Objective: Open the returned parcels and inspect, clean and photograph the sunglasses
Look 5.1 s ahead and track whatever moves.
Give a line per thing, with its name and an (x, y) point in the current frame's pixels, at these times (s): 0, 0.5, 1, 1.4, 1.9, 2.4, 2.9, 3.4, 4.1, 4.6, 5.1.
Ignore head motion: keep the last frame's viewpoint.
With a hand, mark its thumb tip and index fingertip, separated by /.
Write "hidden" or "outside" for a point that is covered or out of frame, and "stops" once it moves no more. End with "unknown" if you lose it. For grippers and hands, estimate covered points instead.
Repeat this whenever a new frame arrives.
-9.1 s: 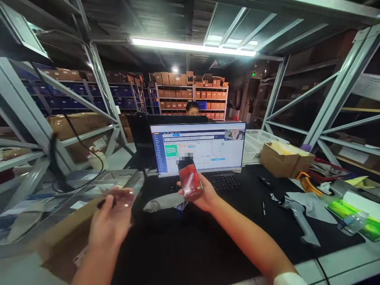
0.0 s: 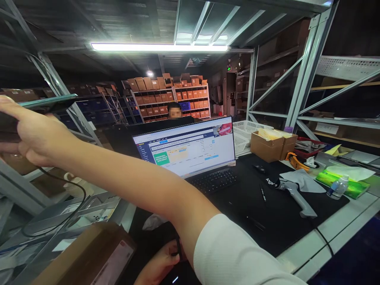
smartphone: hidden hidden (87, 129) (221, 175) (235, 189) (237, 190) (239, 189) (261, 179) (274, 191) (269, 192) (265, 187)
black-framed sunglasses: (178, 260) (178, 260) (180, 259) (184, 260) (191, 231) (190, 237) (196, 240) (198, 241) (199, 237) stops
left hand: (179, 255)/(191, 242) (179, 258)/(191, 243) (180, 258)/(188, 246) (182, 257)/(189, 245) (192, 229)/(193, 219) (192, 231)/(191, 223) (194, 233)/(192, 224) (195, 232)/(192, 224) stops

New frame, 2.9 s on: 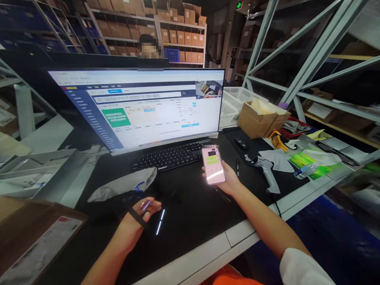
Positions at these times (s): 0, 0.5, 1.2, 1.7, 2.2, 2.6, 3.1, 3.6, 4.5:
smartphone: (213, 165) (238, 157) (248, 168) (243, 168) (240, 164) (238, 161) (241, 161) stops
black-framed sunglasses: (152, 217) (153, 217) (154, 216) (155, 216) (156, 215) (157, 217) (165, 208) (174, 206) (179, 199)
left hand: (149, 211)/(151, 199) (149, 211)/(151, 199) (148, 214)/(154, 200) (149, 213)/(154, 199) (151, 212)/(154, 200) (151, 215)/(155, 200) (154, 211)/(150, 200) (154, 214)/(147, 203) (161, 219)/(157, 204)
right hand: (221, 160)/(207, 160) (243, 153)/(233, 153) (251, 161)/(245, 167) (237, 179)/(248, 158) unknown

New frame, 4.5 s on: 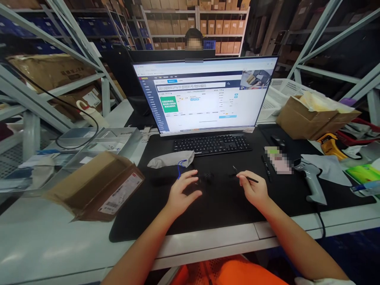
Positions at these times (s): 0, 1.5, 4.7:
black-framed sunglasses: (217, 179) (209, 181) (231, 177)
left hand: (200, 191)/(198, 179) (202, 186)/(198, 179) (235, 177)/(229, 167)
right hand: (242, 176)/(237, 178) (222, 189)/(218, 188) outside

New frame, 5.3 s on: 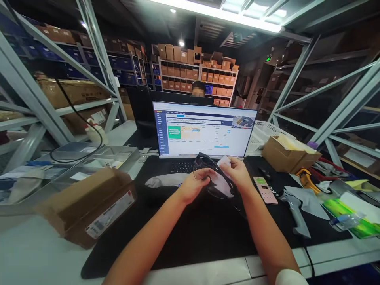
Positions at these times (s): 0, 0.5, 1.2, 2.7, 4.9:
black-framed sunglasses: (214, 174) (186, 158) (180, 152) (203, 192) (186, 153)
white tissue: (221, 179) (202, 167) (220, 170) (214, 182) hidden
left hand: (212, 179)/(214, 172) (183, 155)/(186, 154) (180, 154)/(180, 155) (203, 193)/(208, 186) (187, 157)/(185, 153)
right hand: (220, 164)/(223, 166) (210, 184)/(208, 181) (231, 161)/(235, 172) (213, 178)/(213, 184) unknown

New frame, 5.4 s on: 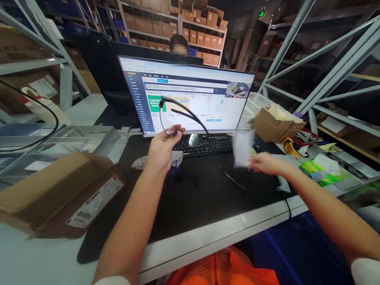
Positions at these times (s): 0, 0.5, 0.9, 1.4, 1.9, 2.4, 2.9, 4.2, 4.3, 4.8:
black-framed sunglasses: (181, 123) (213, 143) (204, 136) (203, 138) (200, 135) (209, 151) (217, 155) (213, 157) (214, 154) (211, 154)
white tissue: (243, 148) (219, 174) (220, 170) (216, 163) (208, 152) (209, 145) (213, 151) (218, 161) (215, 163) (209, 168)
left hand: (183, 133)/(180, 128) (209, 154)/(206, 145) (198, 149)/(196, 140) (198, 145)/(195, 144) (197, 144)/(191, 139) (203, 154)/(202, 148) (208, 158)/(208, 155) (210, 168)/(211, 171) (210, 166)/(208, 169) (203, 157)/(201, 161)
right hand: (245, 155)/(246, 155) (217, 155)/(232, 166) (221, 157)/(226, 162) (217, 149)/(221, 156) (215, 147)/(222, 152) (218, 144)/(220, 152) (224, 150)/(223, 162) (221, 152)/(223, 157) (219, 152)/(223, 157) (223, 149)/(225, 156)

